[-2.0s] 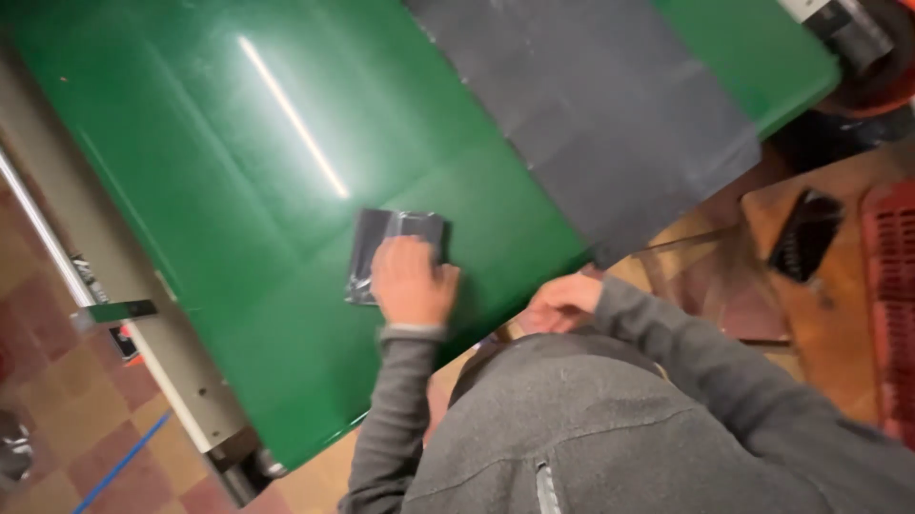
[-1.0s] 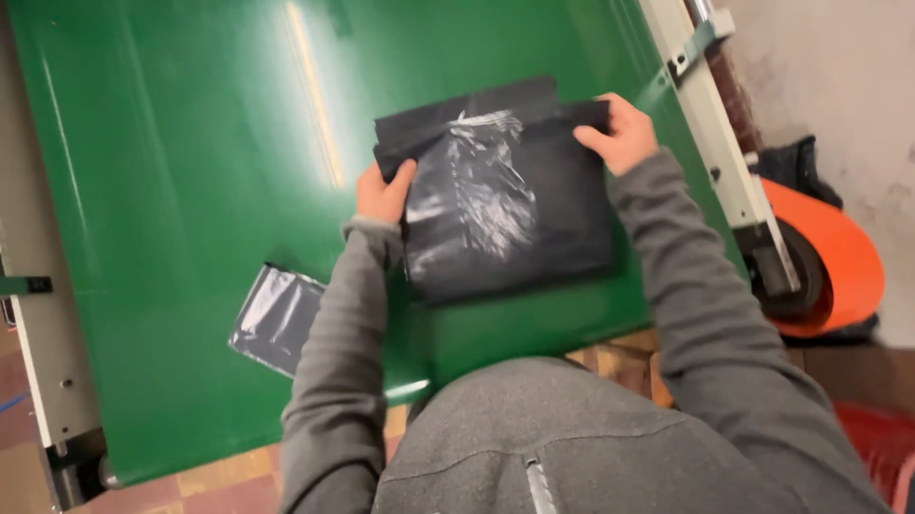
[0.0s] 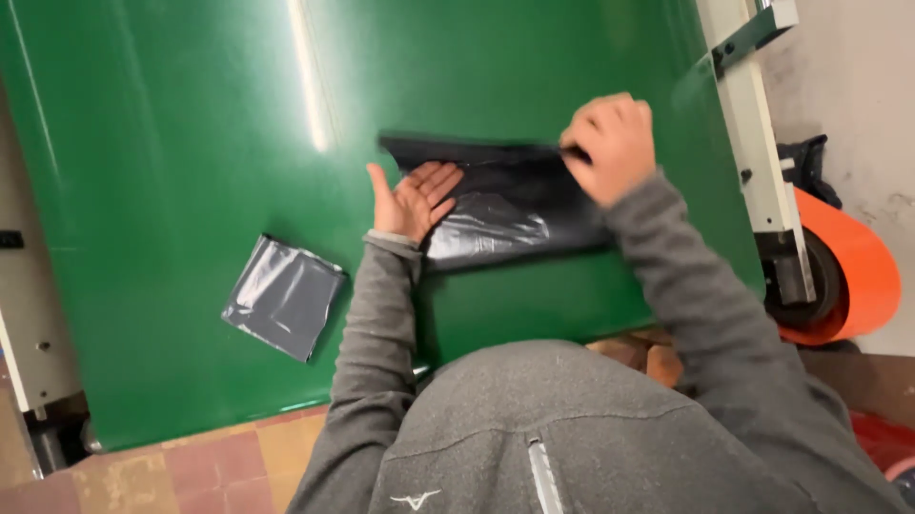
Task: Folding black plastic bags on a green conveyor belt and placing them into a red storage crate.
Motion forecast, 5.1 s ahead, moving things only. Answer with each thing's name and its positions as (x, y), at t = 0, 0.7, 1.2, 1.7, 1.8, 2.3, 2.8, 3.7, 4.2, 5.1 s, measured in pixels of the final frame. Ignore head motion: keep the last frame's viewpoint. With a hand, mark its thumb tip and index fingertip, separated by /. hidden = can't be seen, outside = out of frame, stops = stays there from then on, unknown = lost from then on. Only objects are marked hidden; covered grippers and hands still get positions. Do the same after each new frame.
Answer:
black plastic bag: (503, 204) (525, 273) (530, 264) (495, 317) (419, 336) (311, 339) (329, 416) outside outside hidden
left hand: (370, 163)/(432, 158) (484, 321)/(483, 312) (505, 239)/(486, 240) (461, 337)/(449, 325) (383, 360)/(368, 348) (300, 312)/(273, 293) (309, 393)/(309, 369) outside outside outside
right hand: (565, 154)/(570, 144) (507, 329)/(492, 306) (562, 279)/(554, 267) (526, 318)/(539, 281) (461, 326)/(470, 298) (354, 341)/(369, 310) (341, 394)/(356, 349) outside outside outside

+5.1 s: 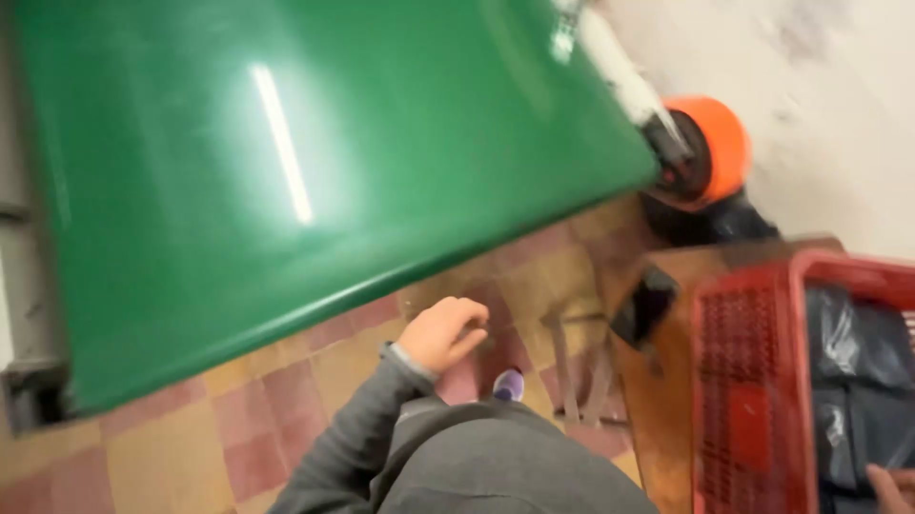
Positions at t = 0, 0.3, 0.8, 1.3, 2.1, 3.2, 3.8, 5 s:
black plastic bag: hidden (129, 30) (129, 30) (135, 228) (200, 198) (169, 228) (219, 269) (217, 293)
black plastic bag: hidden hidden (438, 185) (438, 185) (438, 185) (438, 185) (438, 185) (399, 176)
left hand: (479, 337)/(479, 321) (391, 362)/(382, 333) (222, 351)/(187, 303) (170, 366)/(167, 337) (134, 149)/(130, 145) (90, 230)/(107, 221) (195, 281)/(205, 298) (391, 320)/(403, 308)
right hand: (856, 433)/(860, 443) (480, 349)/(488, 311) (277, 334)/(264, 279) (306, 335)/(285, 309) (252, 135)/(254, 127) (258, 253)/(241, 247) (233, 325)/(217, 315) (519, 297)/(504, 278)

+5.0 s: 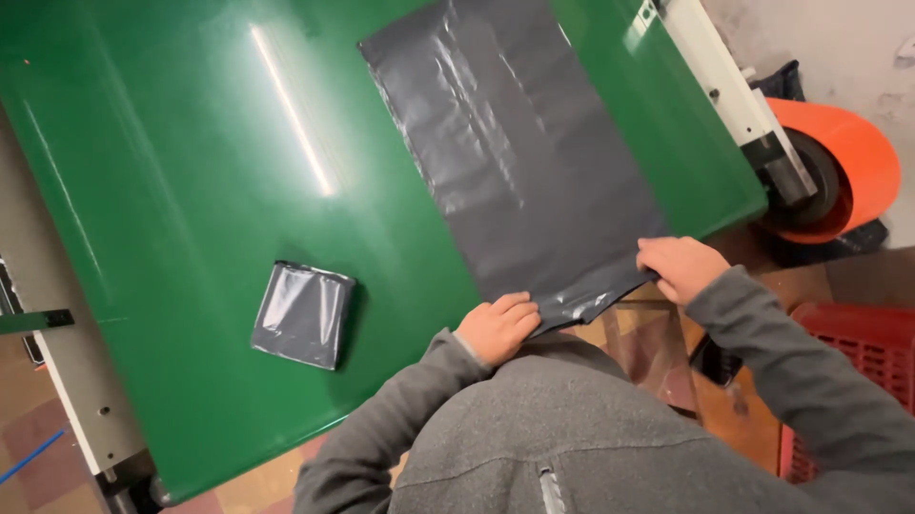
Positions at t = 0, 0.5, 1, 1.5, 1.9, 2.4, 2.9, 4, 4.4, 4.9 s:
black plastic bag: (515, 160) (500, 138) (495, 138) (506, 152) (540, 165) (541, 192) (552, 194) (354, 287) (402, 346) outside
left hand: (523, 330)/(535, 314) (396, 106)/(404, 108) (419, 104)/(387, 86) (377, 179)/(434, 163) (498, 246)/(481, 221) (506, 175)/(516, 206) (513, 189)/(495, 187) (327, 273)/(299, 265) (392, 339)/(380, 326) (473, 418)/(464, 390)
right hand: (661, 278)/(642, 259) (521, 51)/(517, 40) (502, 68)/(503, 46) (561, 151)/(553, 141) (576, 212)/(563, 192) (557, 256)/(548, 249) (582, 214)/(590, 214) (365, 296)/(377, 266) (411, 346)/(411, 296) outside

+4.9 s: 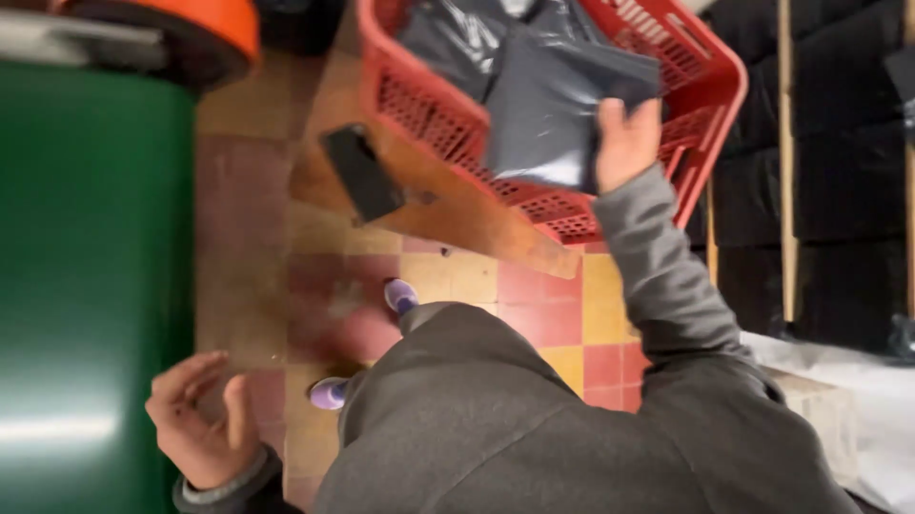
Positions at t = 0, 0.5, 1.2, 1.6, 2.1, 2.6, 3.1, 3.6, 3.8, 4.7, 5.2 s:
black plastic bag: (560, 114) (596, 185) hidden hidden hidden hidden hidden hidden hidden hidden hidden
black plastic bag: hidden hidden hidden hidden outside outside outside (45, 424) (42, 444) outside outside
left hand: (243, 374)/(197, 369) (316, 351)/(293, 348) (318, 384)/(291, 385) (254, 509)/outside (261, 507)/outside (274, 487)/outside outside outside outside outside outside
right hand: (602, 107)/(610, 85) (622, 169)/(645, 162) (430, 168)/(420, 147) (269, 434)/(228, 450) (278, 425)/(208, 433) (287, 426)/(204, 440) (290, 390)/(263, 402) outside outside (139, 464)/(117, 486) (188, 509)/outside

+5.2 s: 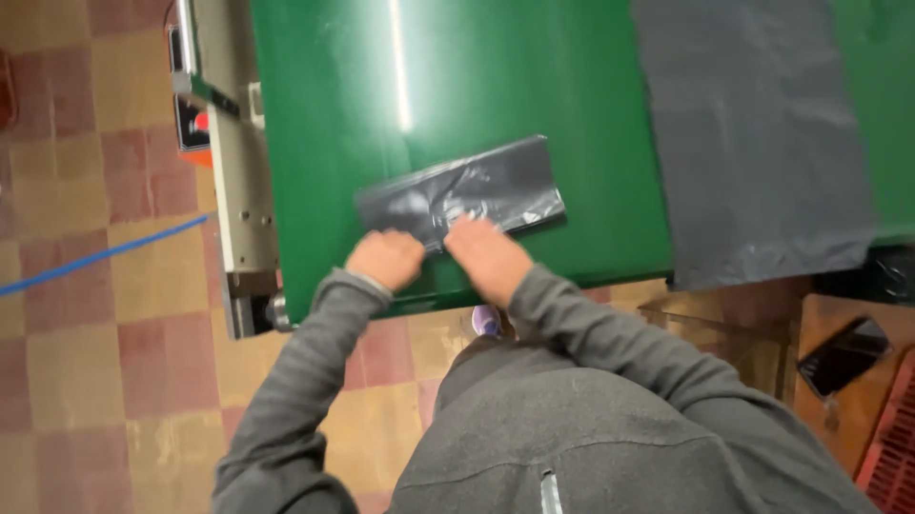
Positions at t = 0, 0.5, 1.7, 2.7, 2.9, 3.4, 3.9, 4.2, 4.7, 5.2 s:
black plastic bag: (460, 193) (485, 200) (472, 210) (472, 210) (472, 210) (472, 210) (472, 210) (472, 210) (472, 210) hidden
black plastic bag: (755, 136) (755, 136) (864, 38) (729, 16) (746, 58) (802, 65) (784, 86) (742, 91) (739, 123) (514, 224)
left hand: (413, 263)/(410, 260) (442, 184)/(447, 194) (720, 175)/(722, 167) (669, 55)/(656, 56) (573, 80)/(610, 76) (670, 152)/(653, 122) (720, 130)/(699, 150) (671, 98)/(654, 116) (690, 153)/(668, 147) (485, 199)/(467, 197)
right hand: (472, 263)/(455, 238) (506, 226)/(502, 226) (886, 164)/(900, 137) outside (780, 28)/(788, 18) (791, 128)/(788, 115) (716, 192)/(706, 181) (724, 144)/(722, 138) (722, 145)/(726, 131) (551, 204)/(551, 191)

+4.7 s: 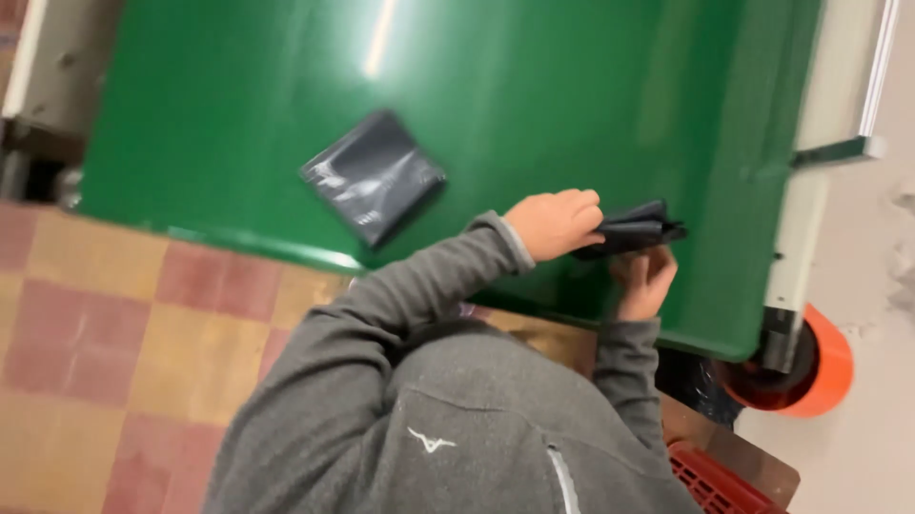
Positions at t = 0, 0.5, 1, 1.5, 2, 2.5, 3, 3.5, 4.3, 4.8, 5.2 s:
black plastic bag: (629, 231) (424, 186) (416, 191) (454, 297) outside outside hidden hidden hidden hidden hidden
black plastic bag: hidden hidden hidden hidden hidden hidden hidden outside (268, 160) (254, 157) (320, 131)
left hand: (593, 237)/(580, 220) (391, 154)/(376, 141) (393, 181)/(382, 136) (433, 285)/(444, 261) (512, 509)/(545, 512) (470, 465)/(487, 447) (441, 470)/(453, 452) (317, 367)/(320, 337) (209, 299)/(205, 231) (134, 160)/(143, 153) outside
right hand: (632, 252)/(644, 243) (457, 205)/(466, 193) (353, 241)/(381, 197) (444, 311)/(515, 284) outside outside outside (373, 387)/(394, 358) (311, 335)/(325, 279) (357, 268)/(362, 255) (408, 84)/(423, 76)

